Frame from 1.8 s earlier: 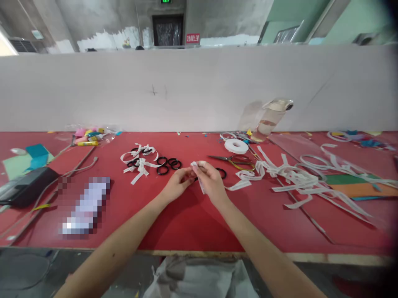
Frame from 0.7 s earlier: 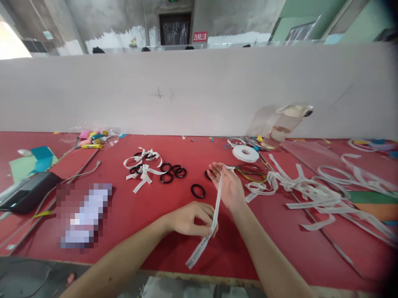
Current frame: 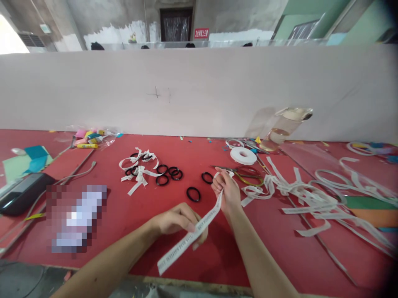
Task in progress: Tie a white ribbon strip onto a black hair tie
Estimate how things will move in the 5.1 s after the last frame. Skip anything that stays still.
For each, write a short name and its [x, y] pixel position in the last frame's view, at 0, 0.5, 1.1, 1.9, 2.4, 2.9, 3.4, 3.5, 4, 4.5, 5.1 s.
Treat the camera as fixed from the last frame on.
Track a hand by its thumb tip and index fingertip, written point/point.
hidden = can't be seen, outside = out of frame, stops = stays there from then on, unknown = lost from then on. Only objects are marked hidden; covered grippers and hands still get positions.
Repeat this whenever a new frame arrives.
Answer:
white printed ribbon strip: [210, 217] [207, 206] [204, 209] [198, 205] [179, 192] [180, 205] [180, 211] [180, 215] [187, 206] [186, 179] [191, 185]
left hand: [197, 231]/[190, 243] [201, 197]/[189, 216] [200, 197]/[199, 197] [201, 200]/[199, 207] [185, 177]/[182, 186] [188, 180]/[185, 188] [193, 186]/[191, 192] [201, 197]/[199, 203] [199, 193]/[200, 204] [186, 177]/[188, 185] [192, 181]/[191, 190]
right hand: [222, 168]/[217, 169] [217, 168]/[203, 173] [207, 178]/[184, 185] [220, 169]/[210, 174] [237, 168]/[221, 171] [206, 175]/[206, 167] [189, 192]/[184, 192] [189, 193]/[182, 191] [211, 173]/[205, 169] [202, 175]/[208, 168] [198, 181]/[195, 189]

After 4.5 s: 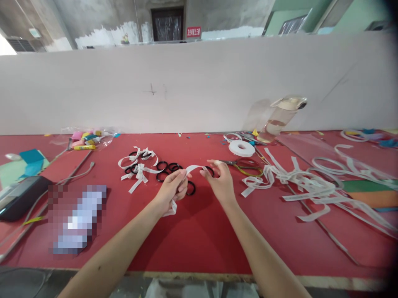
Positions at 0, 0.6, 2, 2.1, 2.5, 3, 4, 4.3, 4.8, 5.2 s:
white printed ribbon strip: [187, 173] [191, 178] [208, 186] [208, 186] [206, 187] [195, 179] [187, 192] [177, 187] [178, 187] [188, 191]
left hand: [186, 170]/[189, 178] [192, 175]/[192, 184] [215, 230]/[218, 235] [214, 234]/[219, 238] [211, 213]/[216, 220] [205, 205]/[210, 209] [205, 205]/[208, 208] [197, 192]/[197, 191] [195, 186]/[202, 188] [205, 201]/[209, 203]
right hand: [202, 169]/[208, 162] [198, 174]/[196, 182] [215, 162]/[217, 171] [216, 162]/[217, 170] [214, 161]/[214, 169] [208, 167]/[209, 152] [189, 189]/[180, 185] [190, 185]/[187, 190] [191, 182]/[189, 187] [195, 173]/[191, 173]

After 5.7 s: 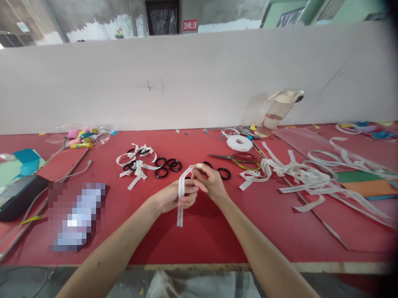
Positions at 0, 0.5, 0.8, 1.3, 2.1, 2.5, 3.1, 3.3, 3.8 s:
white printed ribbon strip: [182, 185] [180, 185] [173, 176] [180, 172] [191, 185] [189, 186] [187, 183] [185, 184] [177, 179]
left hand: [199, 188]/[207, 192] [196, 185]/[206, 183] [184, 166]/[189, 157] [191, 164]/[193, 159] [196, 195]/[188, 196] [202, 187]/[206, 201] [199, 179]/[207, 193] [196, 176]/[210, 188] [188, 163]/[201, 185]
right hand: [193, 169]/[189, 170] [189, 176]/[185, 178] [184, 177]/[188, 185] [186, 178]/[190, 186] [196, 173]/[195, 181] [199, 167]/[197, 174] [195, 166]/[192, 173] [196, 166]/[192, 172] [201, 163]/[194, 164]

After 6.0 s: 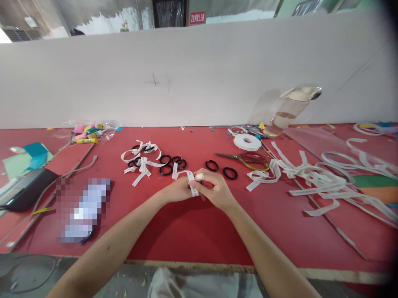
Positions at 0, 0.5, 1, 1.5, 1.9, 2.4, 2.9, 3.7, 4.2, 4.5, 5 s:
left hand: [202, 192]/[203, 197] [209, 194]/[206, 202] [210, 195]/[206, 200] [212, 198]/[207, 201] [208, 198]/[207, 201] [209, 198]/[206, 202] [212, 203]/[200, 215] [213, 201]/[199, 215] [209, 187]/[199, 202] [208, 184]/[201, 200] [212, 185]/[203, 203]
right hand: [191, 181]/[196, 190] [193, 177]/[196, 182] [192, 177]/[193, 165] [196, 177]/[187, 175] [194, 177]/[184, 176] [194, 176]/[185, 176] [190, 179]/[182, 178] [190, 182]/[181, 180] [190, 189]/[183, 186] stops

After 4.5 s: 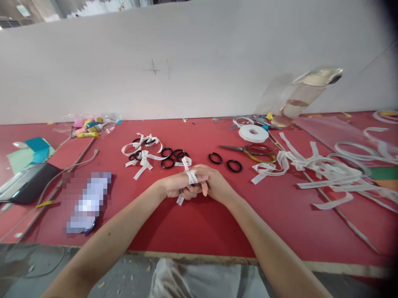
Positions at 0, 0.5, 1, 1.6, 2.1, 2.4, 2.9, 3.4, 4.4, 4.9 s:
white printed ribbon strip: [192, 176] [193, 178] [194, 179] [195, 180] [195, 181] [195, 181] [194, 180] [194, 181] [182, 168] [186, 169]
left hand: [211, 177]/[203, 194] [215, 178]/[205, 196] [217, 182]/[206, 199] [216, 185]/[206, 201] [219, 186]/[207, 201] [217, 187]/[206, 201] [214, 186]/[205, 201] [215, 185]/[207, 201] [185, 149]/[215, 165] [192, 151]/[216, 161]
right hand: [191, 180]/[187, 181] [191, 183]/[188, 181] [193, 182]/[188, 181] [193, 182]/[191, 183] [195, 181]/[192, 182] [194, 181]/[193, 182] [194, 180]/[192, 182] [194, 180]/[191, 180] [200, 165]/[196, 168] [199, 164]/[196, 166]

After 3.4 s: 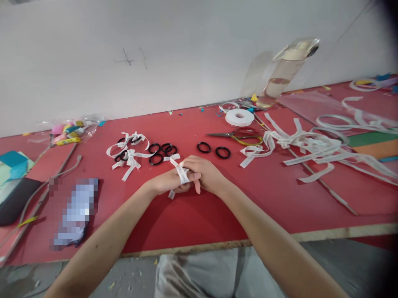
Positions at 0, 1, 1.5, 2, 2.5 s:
white printed ribbon strip: [182, 175] [167, 164] [172, 164] [173, 160] [176, 160]
left hand: [202, 176]/[196, 193] [166, 143]/[199, 156] [174, 144]/[202, 151] unknown
right hand: [183, 174]/[180, 174] [186, 157]/[183, 161] [186, 157]/[183, 160] [184, 158]/[182, 162] [185, 162]/[183, 166]

